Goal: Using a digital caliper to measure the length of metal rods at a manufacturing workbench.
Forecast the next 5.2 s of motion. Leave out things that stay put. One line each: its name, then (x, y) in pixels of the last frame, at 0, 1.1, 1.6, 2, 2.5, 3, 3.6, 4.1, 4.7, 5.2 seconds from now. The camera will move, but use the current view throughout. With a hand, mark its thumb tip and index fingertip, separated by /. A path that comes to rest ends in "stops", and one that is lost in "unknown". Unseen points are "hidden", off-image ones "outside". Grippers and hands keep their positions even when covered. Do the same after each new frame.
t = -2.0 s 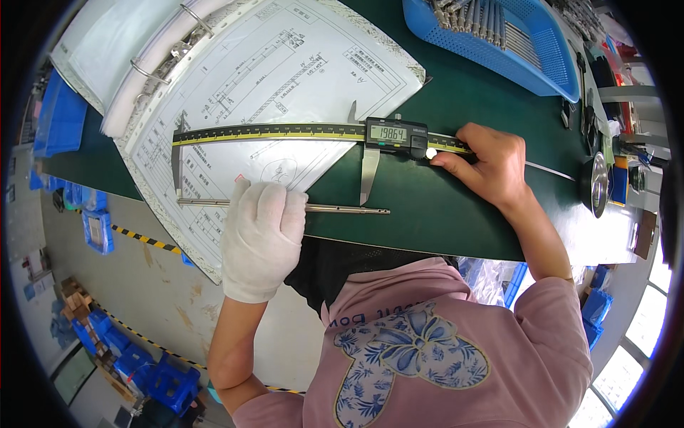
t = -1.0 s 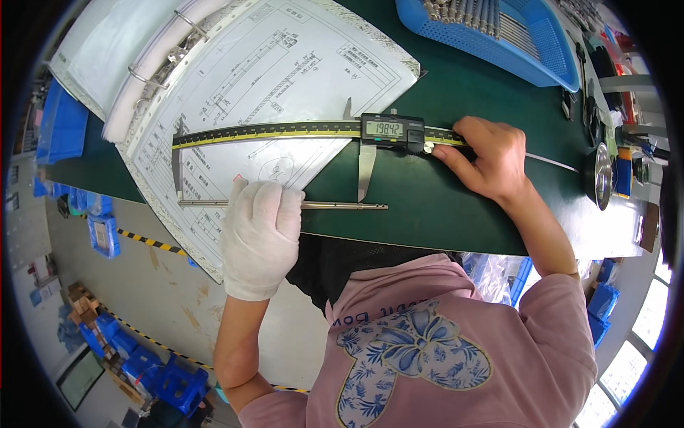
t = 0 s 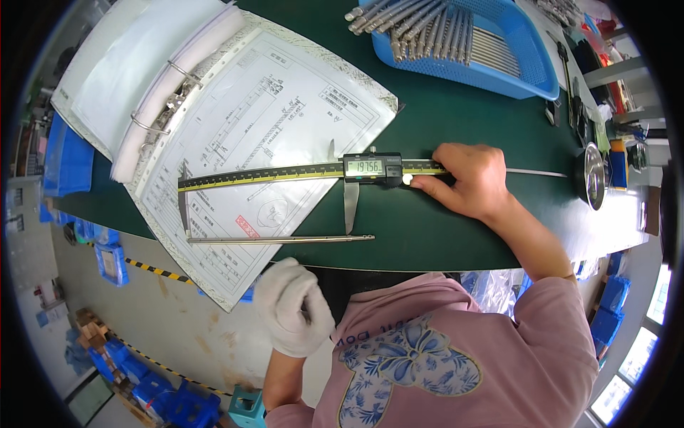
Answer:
long digital caliper: (363, 167) (375, 168) (380, 164) (374, 164) (368, 167) (365, 166) (364, 166) (371, 165) (377, 160) (378, 158)
left hand: (307, 280)/(308, 277) (318, 264)/(322, 265) (323, 263)/(325, 260) (319, 263)/(324, 260) (313, 266)/(317, 264) (312, 266)/(316, 265) (312, 266)/(315, 265) (317, 263)/(321, 261) (316, 266)/(318, 246) (305, 248)/(308, 214)
right hand: (415, 182)/(445, 170) (426, 190)/(447, 169) (428, 185)/(450, 168) (426, 184)/(447, 166) (422, 187)/(443, 167) (420, 187)/(443, 167) (421, 187)/(445, 169) (425, 185)/(444, 167) (427, 184)/(448, 165) (411, 186)/(446, 157)

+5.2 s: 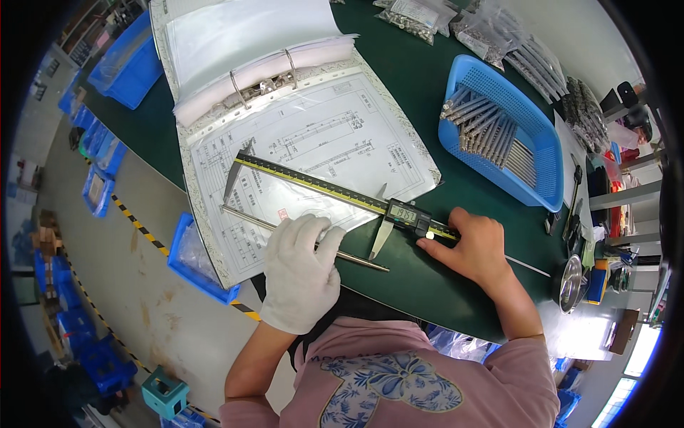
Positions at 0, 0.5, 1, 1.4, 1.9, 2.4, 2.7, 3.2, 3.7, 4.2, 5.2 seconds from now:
long digital caliper: (403, 215) (398, 207) (393, 203) (394, 197) (393, 196) (393, 196) (393, 196) (393, 196) (393, 196) (393, 196) (410, 196)
steel rod: (303, 239) (302, 236) (300, 236) (295, 265) (280, 280) (292, 294) (273, 303) (360, 197) hidden hidden hidden
steel rod: hidden hidden hidden hidden hidden hidden hidden hidden hidden (484, 140) (249, 240)
left hand: (320, 262)/(339, 234) (323, 258)/(338, 238) (325, 254)/(334, 241) (325, 279)/(333, 279) (322, 306)/(318, 304) (331, 305)/(324, 302) (302, 308)/(303, 314) (408, 218)/(403, 232) (475, 98)/(478, 112) (511, 127)/(503, 120) (176, 223)/(190, 212)
right hand: (421, 246)/(456, 233) (421, 235)/(444, 223) (418, 230)/(439, 219) (425, 226)/(439, 204) outside (448, 418)/outside (434, 421)/outside (434, 330)/(417, 332) (458, 256)/(461, 247) (428, 257)/(438, 226) (432, 233)/(444, 213)

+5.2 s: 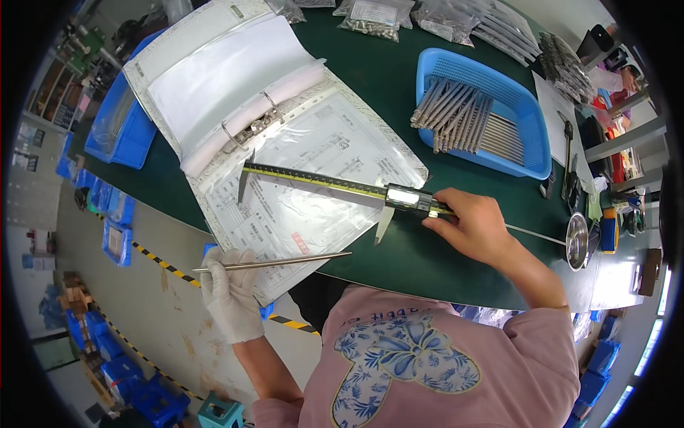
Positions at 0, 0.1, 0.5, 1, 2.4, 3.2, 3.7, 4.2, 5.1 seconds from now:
long digital caliper: (402, 197) (409, 196) (437, 196) (435, 192) (414, 206) (408, 206) (397, 208) (395, 209) (363, 198)
steel rod: (274, 262) (280, 264) (311, 251) (310, 249) (303, 270) (302, 267) (298, 267) (297, 269) (388, 105)
left hand: (209, 263)/(218, 250) (214, 261)/(217, 248) (249, 241)/(241, 224) (253, 238)/(246, 220) (222, 255)/(210, 232) (221, 251)/(210, 227) (222, 250)/(213, 228) (221, 252)/(212, 229) (433, 36)/(428, 35)
right hand: (428, 224)/(436, 204) (438, 224)/(444, 198) (459, 217)/(458, 187) (467, 212)/(453, 184) (441, 231)/(455, 205) (437, 230)/(453, 207) (431, 238)/(444, 208) (431, 241)/(443, 209) (385, 219)/(403, 209)

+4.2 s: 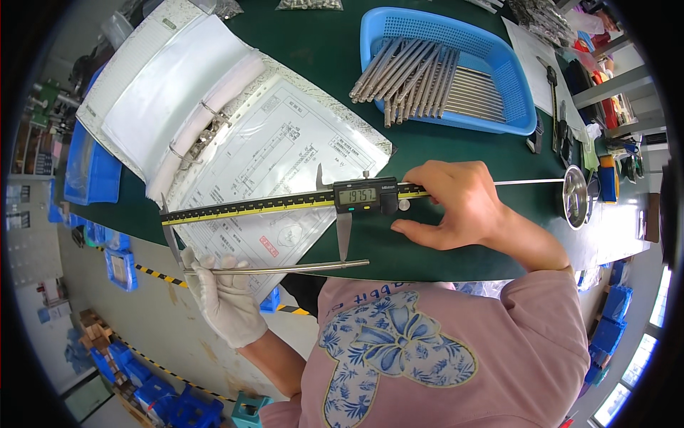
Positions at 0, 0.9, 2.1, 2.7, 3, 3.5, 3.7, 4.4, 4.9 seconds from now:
long digital caliper: (358, 195) (335, 183) (346, 177) (371, 150) (396, 148) (402, 156) (405, 158) (383, 176) (380, 179)
steel rod: (276, 270) (333, 81) hidden hidden hidden hidden hidden hidden hidden
steel rod: hidden hidden (454, 82) (188, 261) (219, 251) (267, 248) (269, 250) (266, 260) (269, 262)
left hand: (198, 271)/(187, 249) outside (438, 44)/(414, 2) (125, 268)/(122, 245) (173, 268)/(171, 255) (203, 251)/(197, 233) (204, 253)/(198, 234) (184, 270)/(177, 248) (185, 272)/(175, 248)
right hand: (406, 223)/(414, 186) (358, 201)/(376, 187) (368, 193)/(385, 176) (396, 181)/(410, 162) (423, 184)/(433, 158) (424, 184)/(432, 159) (426, 186)/(433, 161) (417, 201)/(422, 173) (414, 207)/(428, 179)

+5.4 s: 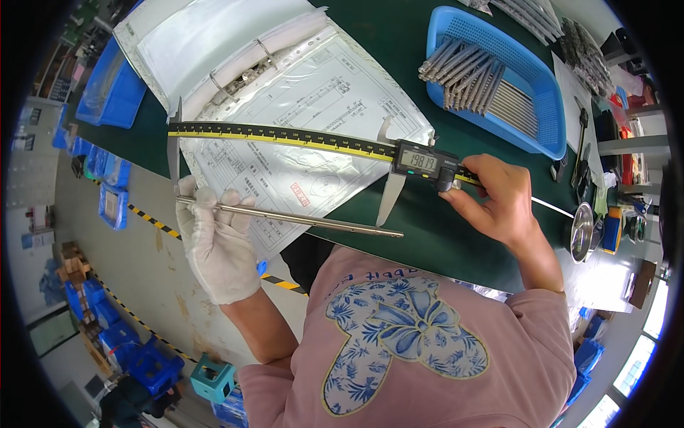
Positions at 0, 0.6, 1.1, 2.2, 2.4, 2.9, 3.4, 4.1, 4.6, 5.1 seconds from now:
long digital caliper: (418, 160) (405, 164) (399, 164) (403, 160) (424, 158) (431, 154) (419, 160) (409, 163) (428, 153) (440, 150)
steel rod: (287, 217) (287, 221) (286, 220) (289, 216) (296, 207) (291, 203) (292, 214) (294, 211) (296, 197) (307, 195)
left hand: (197, 205)/(190, 180) (197, 204)/(190, 179) (202, 202)/(195, 180) (196, 206)/(189, 182) (208, 199)/(203, 177) (212, 198)/(207, 175) (205, 205)/(198, 180) (220, 200)/(225, 176) (260, 187)/(258, 172) (275, 184)/(260, 165)
right hand: (445, 194)/(466, 172) (439, 196)/(458, 176) (435, 208)/(451, 172) (437, 192)/(450, 167) (449, 190)/(458, 167) (455, 186)/(463, 164) (444, 192)/(460, 170) (436, 196)/(457, 176) (450, 185)/(466, 164) (461, 181)/(467, 160)

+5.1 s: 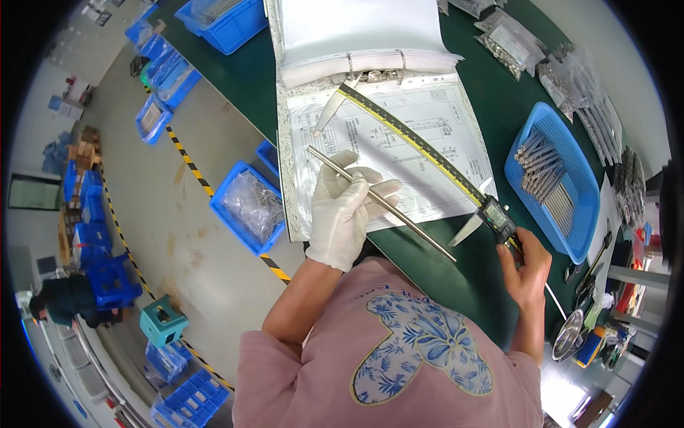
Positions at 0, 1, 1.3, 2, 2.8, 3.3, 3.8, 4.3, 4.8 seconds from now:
long digital caliper: (496, 216) (496, 216) (495, 218) (483, 216) (480, 215) (470, 216) (469, 212) stops
steel rod: (383, 202) (382, 199) (382, 200) (373, 207) (375, 206) (366, 212) stops
left hand: (361, 179)/(352, 155) (361, 176)/(355, 153) (361, 178)/(355, 155) (344, 175)/(337, 150) (348, 172)/(337, 152) (338, 175)/(325, 153) stops
right hand: (501, 248)/(513, 234) (502, 248)/(514, 232) (502, 250)/(512, 233) (492, 250)/(509, 238) (491, 249)/(508, 241) (483, 250)/(502, 243) (480, 250)/(502, 236) (476, 257)/(500, 235) (477, 256)/(499, 235)

